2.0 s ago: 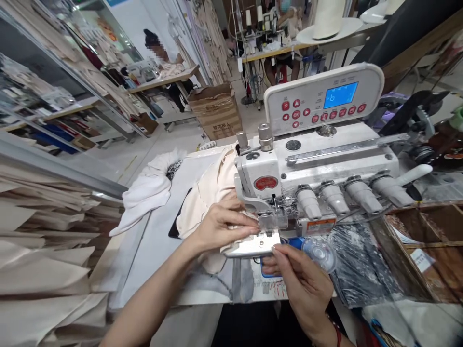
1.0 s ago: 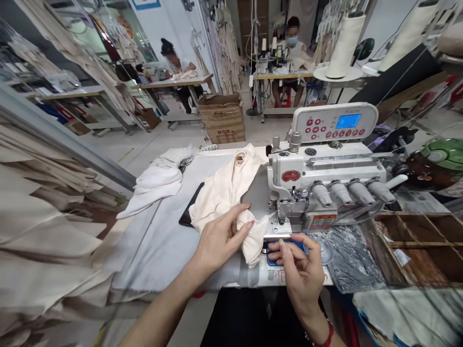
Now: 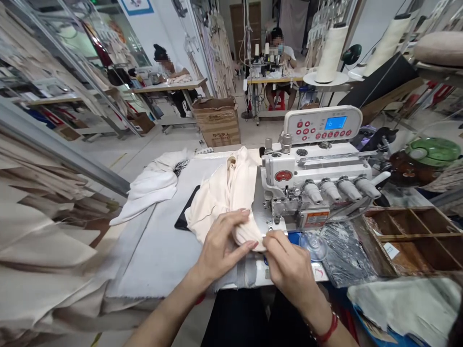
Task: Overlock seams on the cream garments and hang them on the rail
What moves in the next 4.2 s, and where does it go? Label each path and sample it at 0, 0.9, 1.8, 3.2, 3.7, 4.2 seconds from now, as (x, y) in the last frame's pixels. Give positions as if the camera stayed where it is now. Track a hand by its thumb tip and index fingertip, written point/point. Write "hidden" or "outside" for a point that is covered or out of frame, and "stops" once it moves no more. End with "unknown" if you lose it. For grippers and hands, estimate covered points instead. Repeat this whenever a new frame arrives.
cream garment: (226, 198) (232, 199) (233, 196) (229, 188) (222, 193) (215, 210)
left hand: (254, 240)/(251, 218) (266, 210)/(272, 208) (270, 232)/(279, 230) (265, 209)/(270, 211) (250, 233)/(261, 231) (254, 255)/(261, 256)
right hand: (270, 242)/(258, 245) (283, 243)/(293, 250) (289, 239)/(281, 230) (286, 228)/(285, 221) (325, 249)/(314, 240) (389, 175)/(379, 168)

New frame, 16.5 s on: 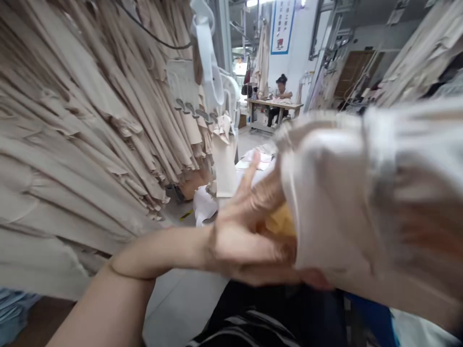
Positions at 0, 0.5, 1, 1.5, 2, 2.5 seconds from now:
cream garment: hidden (307, 264) (311, 246) (323, 229) (314, 232) (331, 226)

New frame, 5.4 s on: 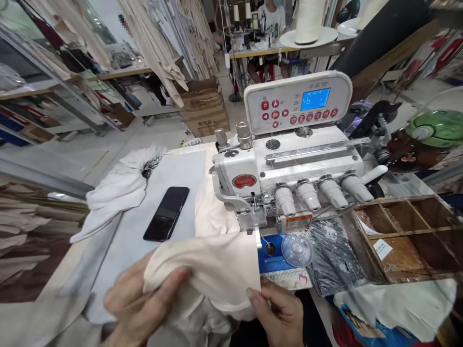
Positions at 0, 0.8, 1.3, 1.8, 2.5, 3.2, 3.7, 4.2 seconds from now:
cream garment: (213, 265) (208, 259) (209, 255) (215, 264) (165, 279) (168, 277) (183, 307) (170, 289)
left hand: (177, 252)/(179, 264) (187, 273)/(189, 258) (235, 259)/(256, 245) (171, 291)/(182, 269) (234, 246)/(242, 240) (233, 243)/(242, 238) (233, 247)/(239, 238) (233, 248)/(239, 236)
right hand: (250, 290)/(244, 314) (252, 274)/(240, 280) (258, 267)/(252, 287) unknown

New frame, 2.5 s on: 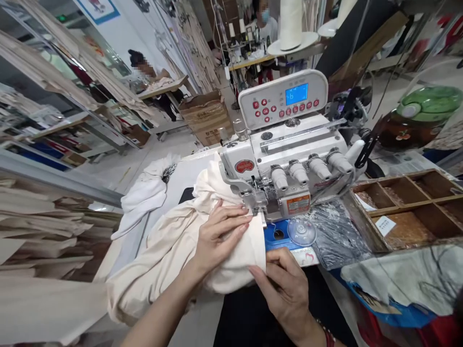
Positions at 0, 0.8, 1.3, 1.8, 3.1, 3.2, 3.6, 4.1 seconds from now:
cream garment: (192, 246) (193, 252) (206, 269) (195, 256) (193, 255) (198, 249) (205, 242) (201, 252)
left hand: (244, 224)/(250, 219) (243, 221)/(249, 217) (242, 223)/(247, 218) (243, 224)/(247, 216) (241, 218)/(248, 213) (241, 212)/(246, 208) (238, 175)/(235, 180) (261, 291)/(261, 304)
right hand: (253, 263)/(257, 287) (261, 281)/(268, 297) unknown

